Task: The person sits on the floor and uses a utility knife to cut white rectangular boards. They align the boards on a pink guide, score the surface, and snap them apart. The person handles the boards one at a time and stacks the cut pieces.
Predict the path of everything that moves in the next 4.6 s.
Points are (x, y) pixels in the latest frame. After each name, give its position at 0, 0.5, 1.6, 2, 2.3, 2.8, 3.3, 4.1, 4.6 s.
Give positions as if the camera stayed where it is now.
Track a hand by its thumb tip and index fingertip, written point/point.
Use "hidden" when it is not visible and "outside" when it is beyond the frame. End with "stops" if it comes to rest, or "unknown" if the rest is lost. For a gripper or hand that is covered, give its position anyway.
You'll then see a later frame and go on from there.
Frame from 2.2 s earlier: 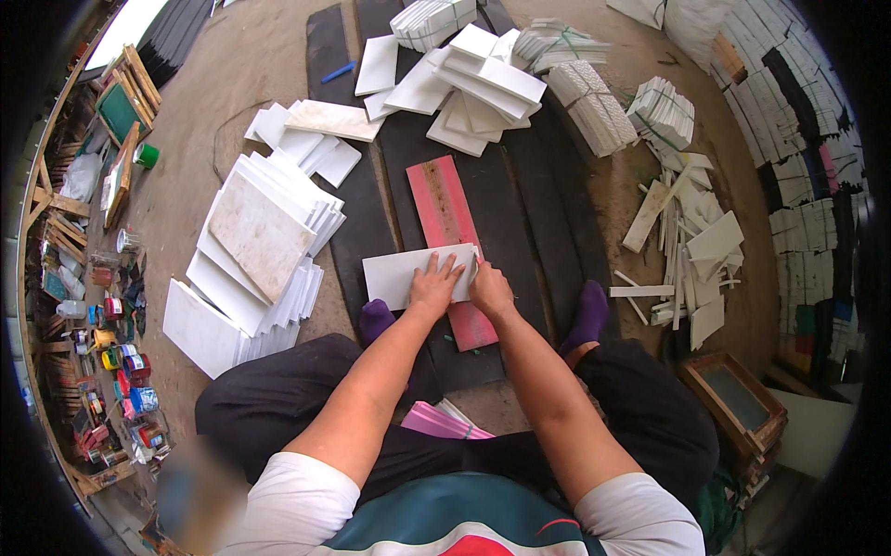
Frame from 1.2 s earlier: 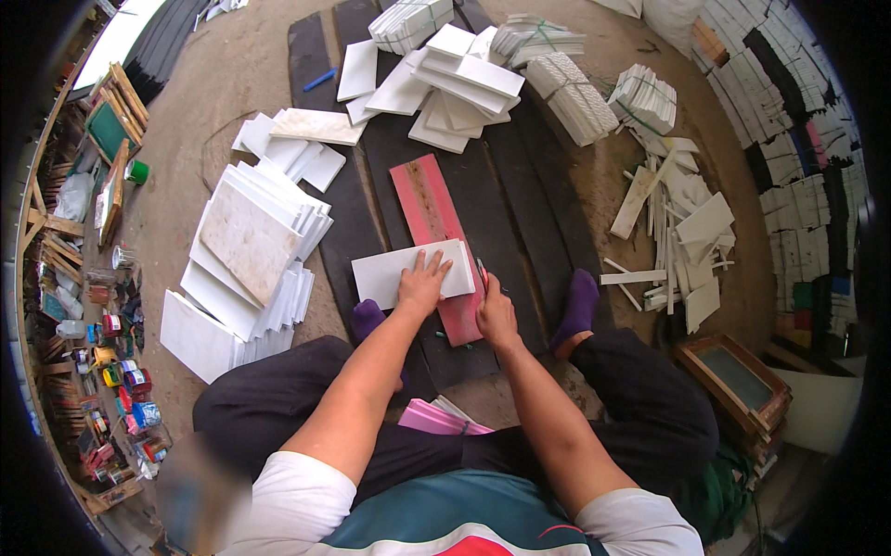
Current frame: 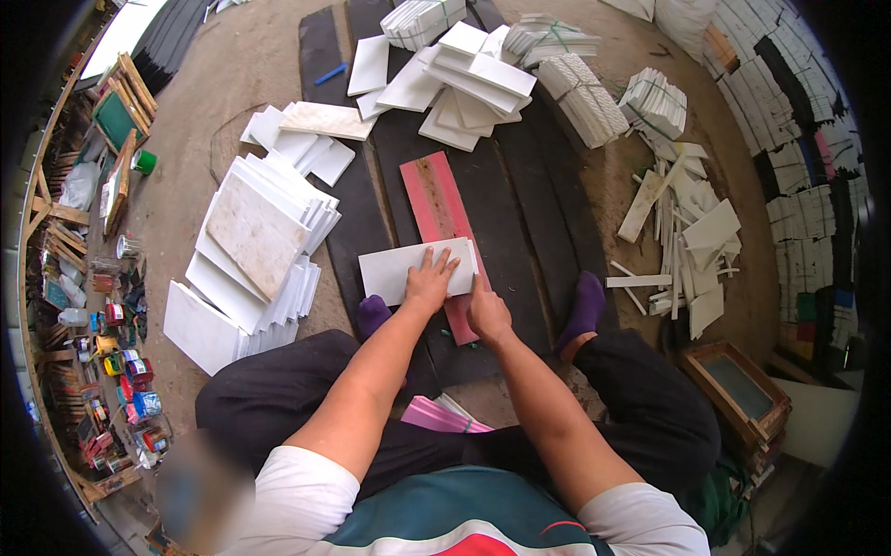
red utility knife: (476, 282) (483, 305) (470, 249) (477, 285) (485, 307) (474, 248) (470, 244) (482, 306) (472, 247)
right hand: (476, 300)/(481, 277) (488, 329)/(491, 298) (469, 266)/(474, 252) (479, 308)/(483, 285) (491, 328)/(488, 298) (479, 270)/(478, 243) (467, 263)/(474, 245) (488, 330)/(487, 301) (475, 268)/(477, 241)

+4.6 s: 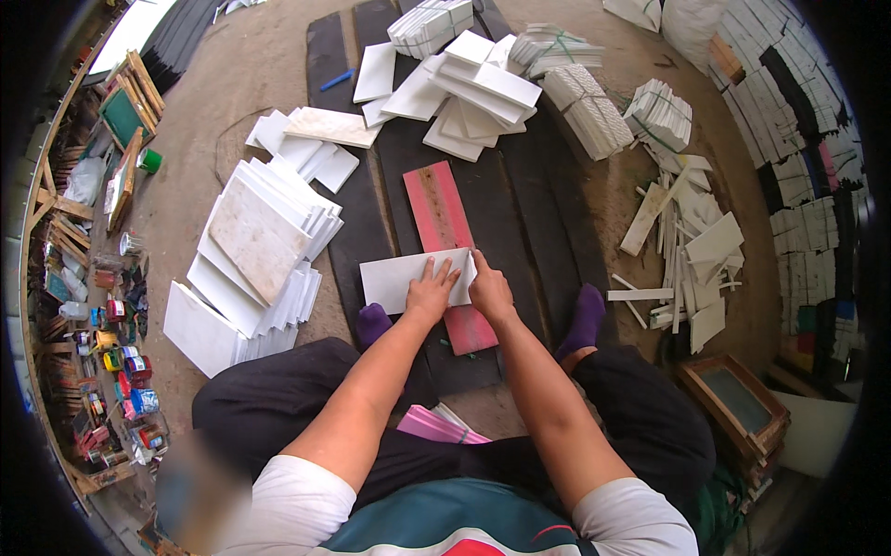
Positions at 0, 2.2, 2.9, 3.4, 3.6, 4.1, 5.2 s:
red utility knife: (473, 257) (531, 275) (482, 272) (477, 260) (484, 261) (496, 218) (383, 134)
white rectangular template board: (414, 281) (414, 290) (439, 268) (412, 265) (418, 266) (414, 281) (436, 271)
white rectangular board: hidden hidden (461, 255) (423, 240) (422, 240) (425, 199) (317, 161)
left hand: (446, 305)/(458, 269) (437, 289)/(423, 259) (417, 247)/(418, 249) (383, 262)/(388, 266) (387, 267)/(394, 270) (387, 279)/(388, 279) (412, 267)/(413, 268)
right hand: (476, 279)/(479, 251) (517, 295)/(520, 295) (478, 277)/(464, 287) (475, 272)/(464, 281) (472, 268)/(470, 278) (478, 220)/(478, 227) (377, 142)/(381, 138)

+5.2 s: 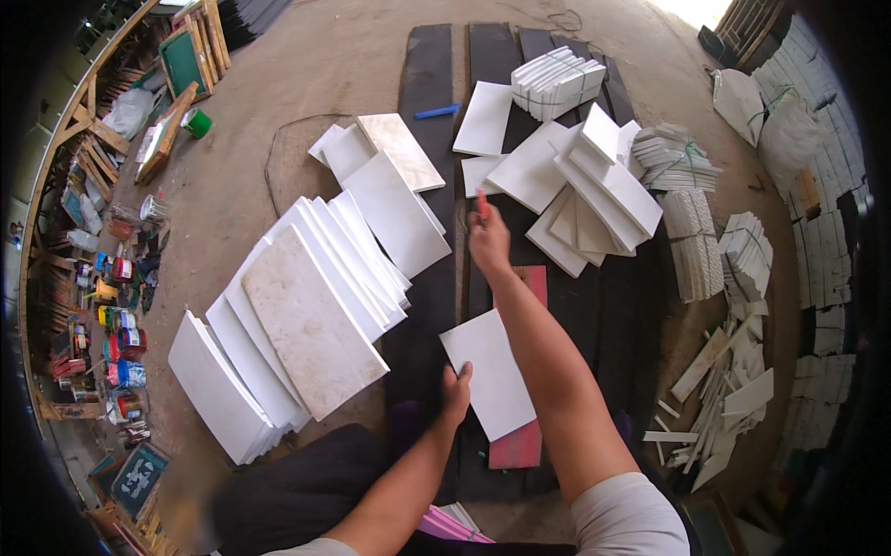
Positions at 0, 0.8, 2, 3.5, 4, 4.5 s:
red utility knife: (482, 204) (580, 298) (571, 403) (546, 396) stops
white rectangular template board: (491, 373) (467, 377) (526, 410) (517, 408) stops
white rectangular board: (532, 168) (537, 258) (559, 424) hidden hidden hidden
left hand: (469, 363)/(467, 359) (438, 365)/(440, 358) (505, 401)/(496, 387) (493, 412)/(484, 389) stops
right hand: (473, 213)/(478, 207) (558, 306)/(569, 296) (550, 408)/(553, 409) (536, 407)/(555, 391) stops

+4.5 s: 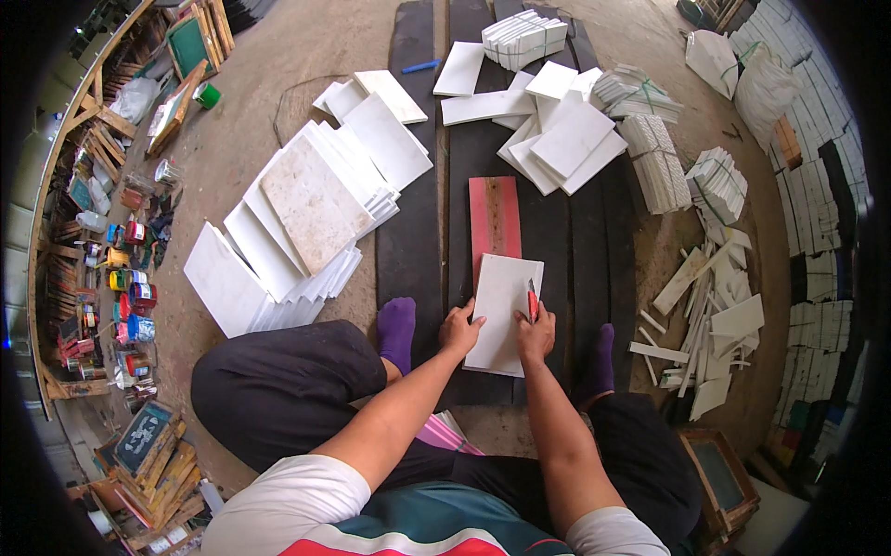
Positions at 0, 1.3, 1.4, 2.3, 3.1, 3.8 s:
red utility knife: (532, 302) (515, 286) (514, 285) (512, 287) (525, 266) (519, 256)
white rectangular template board: (503, 314) (490, 304) stops
left hand: (483, 319)/(473, 297) (473, 316)/(457, 293) (473, 315)/(456, 294) (477, 316)/(488, 280) (481, 329)/(497, 276) (481, 326)/(496, 272)
right hand: (517, 314)/(540, 300) (506, 299)/(525, 284) (505, 298)/(524, 283) (508, 303)/(523, 284) (525, 280)/(530, 278) (512, 271)/(523, 268)

